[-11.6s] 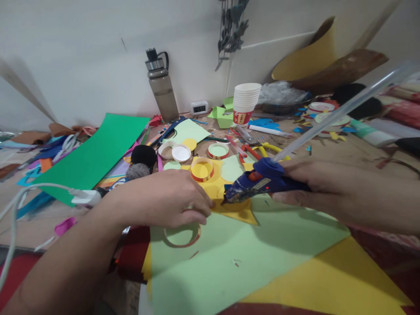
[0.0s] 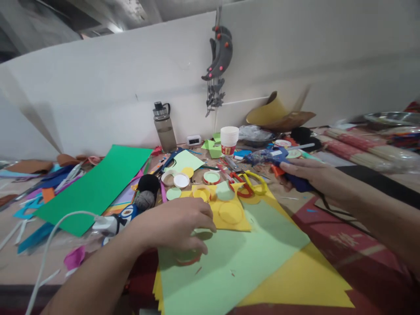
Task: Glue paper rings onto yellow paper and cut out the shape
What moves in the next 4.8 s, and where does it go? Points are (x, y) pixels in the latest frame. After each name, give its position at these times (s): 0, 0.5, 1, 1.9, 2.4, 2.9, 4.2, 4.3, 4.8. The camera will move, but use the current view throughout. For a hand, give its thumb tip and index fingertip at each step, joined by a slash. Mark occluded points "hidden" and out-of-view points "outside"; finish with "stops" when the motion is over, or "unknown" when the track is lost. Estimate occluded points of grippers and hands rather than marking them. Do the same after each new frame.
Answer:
blue hot glue gun: (279, 159) (286, 165) (292, 169) (313, 179) (333, 188) stops
red and white paper cup ring: (188, 256) (189, 254) (209, 219) (221, 210) (233, 209) (234, 209) (231, 192) (230, 189) (232, 205)
left hand: (206, 250)/(212, 238) (178, 279)/(195, 245) (210, 235)/(214, 206) (226, 224)/(222, 193) (232, 222)/(241, 189) (232, 220)/(242, 193) (232, 193)/(222, 182) (231, 194)/(222, 182) (229, 218)/(227, 198)

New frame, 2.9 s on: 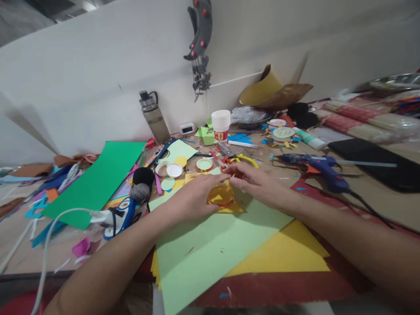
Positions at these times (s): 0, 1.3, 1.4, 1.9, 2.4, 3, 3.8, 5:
red and white paper cup ring: (222, 194) (218, 179) (217, 176) (222, 190) (221, 194) stops
left hand: (221, 205)/(231, 178) (219, 180)/(211, 169) (218, 180)/(211, 169) (218, 203)/(217, 185) (219, 204)/(217, 191) (219, 205)/(217, 195) (219, 206)/(217, 195) (210, 197)/(210, 199)
right hand: (228, 178)/(224, 176) (226, 176)/(219, 166) (226, 185)/(217, 164) (230, 196)/(224, 179) (231, 200)/(224, 186) (229, 201)/(226, 192) (231, 195)/(225, 184) (231, 189)/(225, 187)

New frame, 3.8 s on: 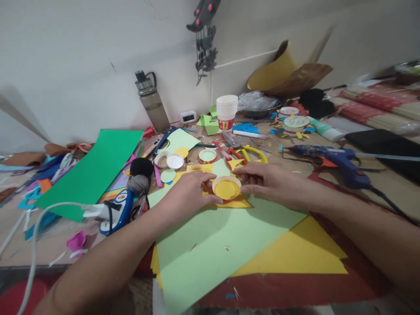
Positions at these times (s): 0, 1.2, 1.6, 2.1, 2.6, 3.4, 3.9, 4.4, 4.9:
left hand: (224, 200)/(221, 188) (213, 191)/(213, 193) (212, 179)/(209, 183) (206, 171)/(201, 181) (208, 176)/(198, 194) (177, 141)/(181, 158) (177, 141)/(181, 158) (177, 143)/(181, 157) (205, 176)/(204, 164)
right hand: (237, 189)/(230, 177) (237, 182)/(230, 180) (242, 175)/(230, 168) (227, 228)/(204, 197) (230, 221)/(208, 184) (197, 182)/(200, 152) (190, 184)/(196, 155) (190, 182)/(196, 154) (206, 161)/(207, 133)

